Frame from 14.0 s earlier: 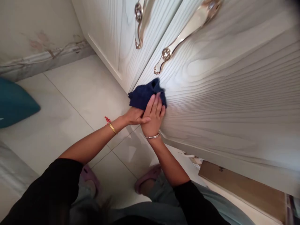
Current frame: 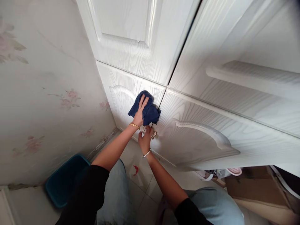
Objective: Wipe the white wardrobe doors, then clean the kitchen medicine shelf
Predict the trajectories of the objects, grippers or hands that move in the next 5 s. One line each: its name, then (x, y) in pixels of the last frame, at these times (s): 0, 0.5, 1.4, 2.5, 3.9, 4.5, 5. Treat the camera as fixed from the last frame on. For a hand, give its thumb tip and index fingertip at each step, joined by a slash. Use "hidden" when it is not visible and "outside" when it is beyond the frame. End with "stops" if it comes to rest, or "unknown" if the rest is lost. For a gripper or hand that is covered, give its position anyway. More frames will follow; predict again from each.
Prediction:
dark blue cloth: (146, 109) (149, 105) (129, 92) (106, 81) (103, 79) (154, 115) (156, 106)
white wardrobe door with arched panel: (126, 110) (126, 110) (131, 114) (127, 114) (128, 113) (127, 108) (127, 108)
left hand: (150, 109)/(148, 97) (155, 106)/(157, 90) (134, 87)/(139, 78) (105, 70)/(107, 62) (103, 68)/(103, 58) (160, 117)/(161, 108) (164, 106)/(162, 95)
right hand: (141, 134)/(144, 126) (141, 133)/(144, 127) (135, 138)/(140, 133) (130, 142)/(137, 136) (130, 142)/(137, 136) (136, 134)/(142, 127) (137, 135)/(143, 129)

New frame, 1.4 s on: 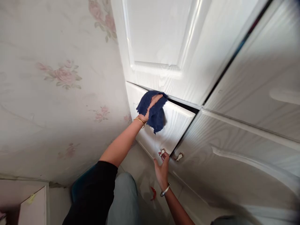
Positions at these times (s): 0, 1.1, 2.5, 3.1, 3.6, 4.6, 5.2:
dark blue cloth: (153, 109) (132, 98) (130, 96) (179, 133) (183, 125) (173, 142) (190, 136)
white wardrobe door with arched panel: (155, 131) (149, 131) (151, 130) (149, 124) stops
left hand: (159, 104)/(164, 95) (132, 89)/(135, 82) (131, 88)/(132, 79) (187, 137)/(187, 126) (193, 126)/(190, 113) (178, 146)/(183, 139) (190, 142)/(197, 133)
right hand: (155, 157)/(162, 152) (150, 160)/(158, 155) (150, 161)/(157, 155) (157, 153)/(164, 145) (158, 154)/(164, 147) (175, 153)/(182, 148) (189, 148)/(205, 141)

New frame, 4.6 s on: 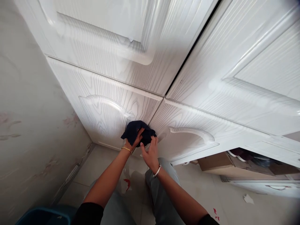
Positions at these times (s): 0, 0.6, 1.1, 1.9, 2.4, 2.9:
dark blue cloth: (138, 133) (153, 124) (149, 114) (103, 108) (91, 107) (92, 116)
left hand: (143, 134)/(145, 127) (154, 128)/(157, 119) (145, 116)/(146, 106) (104, 109)/(101, 101) unknown
right hand: (143, 143)/(148, 136) (156, 135)/(166, 125) (143, 120)/(145, 108) (98, 117)/(96, 107) (87, 115)/(81, 106) (90, 124)/(86, 115)

